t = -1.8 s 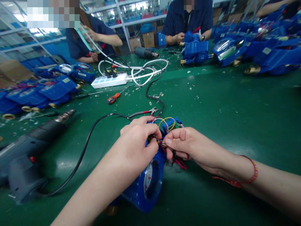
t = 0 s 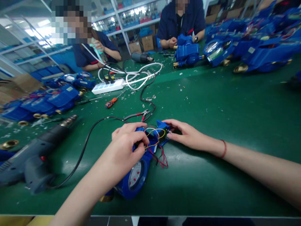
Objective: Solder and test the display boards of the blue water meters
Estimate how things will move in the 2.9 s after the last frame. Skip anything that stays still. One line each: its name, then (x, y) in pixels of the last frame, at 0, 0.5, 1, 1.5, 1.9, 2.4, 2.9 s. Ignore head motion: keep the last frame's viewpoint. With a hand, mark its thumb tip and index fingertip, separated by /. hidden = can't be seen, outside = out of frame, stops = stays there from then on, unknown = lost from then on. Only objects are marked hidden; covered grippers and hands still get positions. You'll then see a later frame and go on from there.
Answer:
LCD display board in blue cover with wires: (163, 132) (164, 138) (172, 145) (173, 147) (173, 147) (174, 151) (171, 151)
left hand: (142, 142)/(148, 148) (144, 144)/(150, 150) (183, 190)/(179, 183) (174, 175)/(177, 174) (170, 171)/(172, 165) (172, 167)/(177, 174) (170, 168)/(175, 172)
right hand: (167, 133)/(162, 123) (169, 134)/(165, 129) (172, 135)/(171, 132) (174, 137)/(173, 134) (174, 137)/(177, 142) (175, 140)/(179, 145) (172, 141)/(168, 143)

